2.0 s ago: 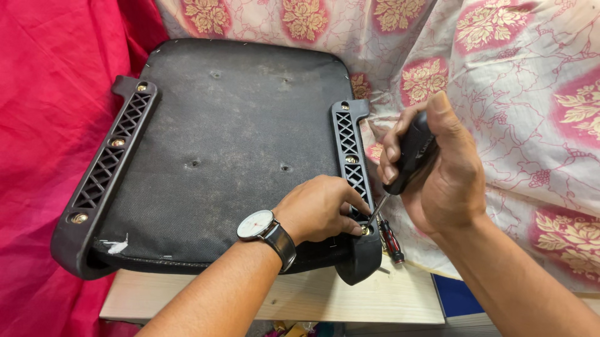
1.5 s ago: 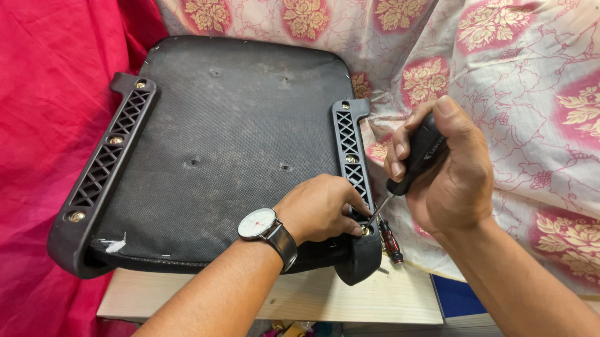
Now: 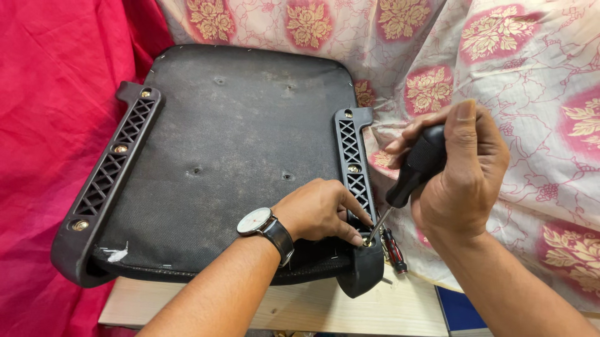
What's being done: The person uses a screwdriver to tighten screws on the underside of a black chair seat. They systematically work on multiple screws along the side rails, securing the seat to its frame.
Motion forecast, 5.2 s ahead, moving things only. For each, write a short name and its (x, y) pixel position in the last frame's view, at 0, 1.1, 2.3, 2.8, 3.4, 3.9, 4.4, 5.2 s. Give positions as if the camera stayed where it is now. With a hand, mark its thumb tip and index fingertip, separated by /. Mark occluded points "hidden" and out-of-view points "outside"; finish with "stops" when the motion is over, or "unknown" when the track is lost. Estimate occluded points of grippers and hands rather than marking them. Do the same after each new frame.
black-handled screwdriver: (409, 180) (405, 178) (401, 171) (426, 155) (410, 148) (406, 158) (408, 151) (318, 160)
left hand: (359, 247)/(370, 220) (359, 248)/(370, 221) (359, 250)/(369, 223) (362, 251)/(373, 235) (361, 251)/(362, 237) (354, 257)/(375, 227) (355, 262)/(354, 244) (360, 265)/(369, 237)
right hand: (471, 110)/(432, 131) (458, 112)/(426, 121) (441, 108)/(413, 109) (456, 94)/(455, 75) (454, 98)/(448, 89) (453, 121)/(450, 124) (452, 114)/(452, 116) (327, 179)/(334, 152)

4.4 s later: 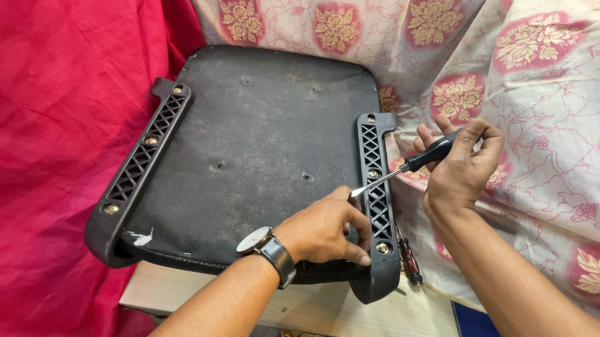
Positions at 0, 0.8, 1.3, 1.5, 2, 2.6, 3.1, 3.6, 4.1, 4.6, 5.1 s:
black-handled screwdriver: (424, 158) (331, 164) (333, 164) (331, 164) (332, 166) (330, 166) (330, 164) (334, 164) (392, 141) (422, 162) (438, 181)
brass screw: (383, 248) (376, 248) (379, 249) (379, 249) (380, 250) (376, 252) (367, 247) (375, 249) (381, 250) stops
left hand: (364, 268)/(363, 249) (367, 271)/(379, 244) (366, 269)/(378, 245) (382, 261)/(382, 242) (373, 265)/(374, 245) (365, 264)/(377, 246) (355, 263)/(377, 251) (367, 263)/(388, 250) (376, 271)/(382, 246) (374, 255)/(365, 233) (383, 261)/(385, 222)
right hand: (471, 121)/(472, 124) (338, 183)/(347, 156) (345, 180)/(352, 156) (344, 182)/(350, 158) (347, 182)/(351, 161) (344, 184)/(350, 160) (344, 181)/(350, 159) (347, 181)/(352, 159) (414, 129)/(419, 117) (450, 133)/(450, 92) (469, 133)/(461, 130)

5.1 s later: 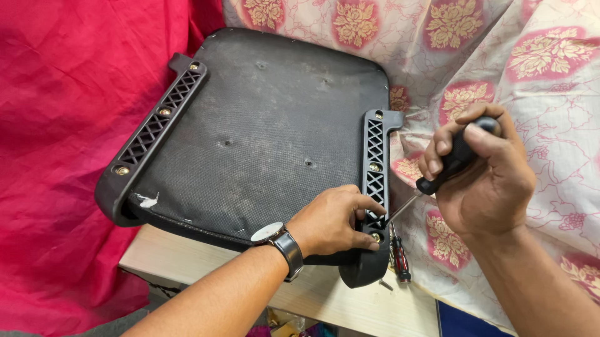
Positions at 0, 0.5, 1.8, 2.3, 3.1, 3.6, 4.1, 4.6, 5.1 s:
black-handled screwdriver: (439, 176) (433, 183) (415, 183) (404, 171) (414, 179) (426, 154) (423, 114) (418, 98) (343, 131)
left hand: (375, 249)/(382, 214) (377, 252)/(379, 218) (371, 245)/(374, 231) (375, 248)/(374, 230) (380, 253)/(374, 234) (375, 250)/(372, 231) (374, 243)/(383, 241) (387, 251)/(381, 230) (392, 250)/(383, 232)
right hand: (475, 131)/(468, 128) (482, 123)/(458, 137) (458, 128)/(430, 138) (469, 92)/(422, 127) (460, 105)/(439, 126) (443, 93)/(442, 95) (450, 63)/(439, 68) (449, 78)/(450, 74) (341, 151)/(346, 129)

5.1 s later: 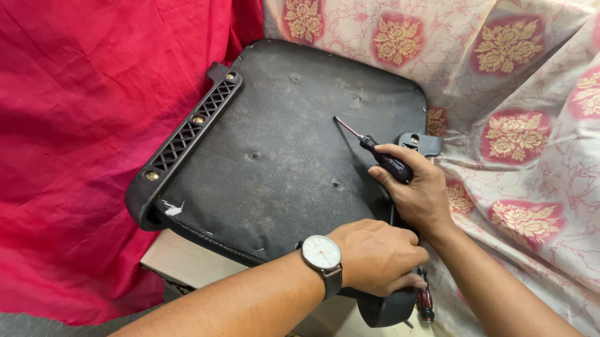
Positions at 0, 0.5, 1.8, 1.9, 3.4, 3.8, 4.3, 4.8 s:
left hand: (421, 287)/(412, 265) (417, 290)/(403, 270) (417, 285)/(393, 274) (414, 282)/(394, 272) (410, 284)/(393, 269) (413, 286)/(400, 270) (426, 289)/(392, 276) (414, 274)/(389, 273)

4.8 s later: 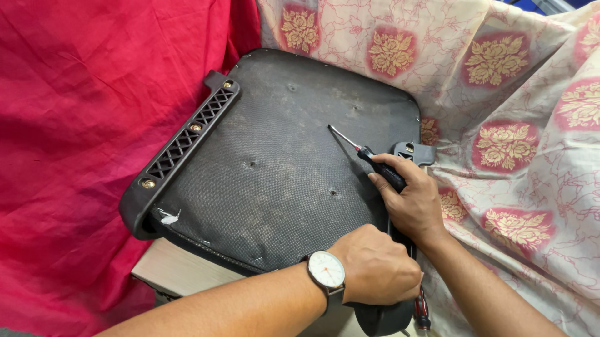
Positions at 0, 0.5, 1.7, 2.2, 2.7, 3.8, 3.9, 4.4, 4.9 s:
black-handled screwdriver: (373, 160) (372, 159) (486, 168) (466, 169) (456, 165) (466, 163) (466, 165) (461, 163) (457, 156)
brass screw: hidden (323, 162) hidden (380, 202) stops
left hand: (414, 284)/(388, 283) (325, 160)/(324, 151) (376, 196)/(379, 168) (401, 222)/(391, 171) stops
right hand: (372, 177)/(378, 160) (371, 175)/(378, 151) (546, 111)/(542, 118) (512, 128)/(507, 139) (490, 112)/(486, 120) (542, 95)/(499, 135) (533, 90)/(505, 137) (518, 92)/(494, 132) (531, 80)/(488, 126)

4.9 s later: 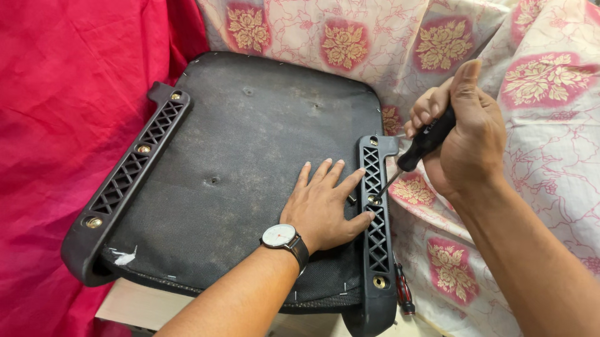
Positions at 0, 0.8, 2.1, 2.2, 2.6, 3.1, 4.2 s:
right hand: (479, 70)/(444, 118) (482, 73)/(449, 105) (484, 70)/(434, 105) (488, 68)/(443, 109) (482, 73)/(438, 104) (494, 67)/(443, 105) (475, 67)/(434, 109)

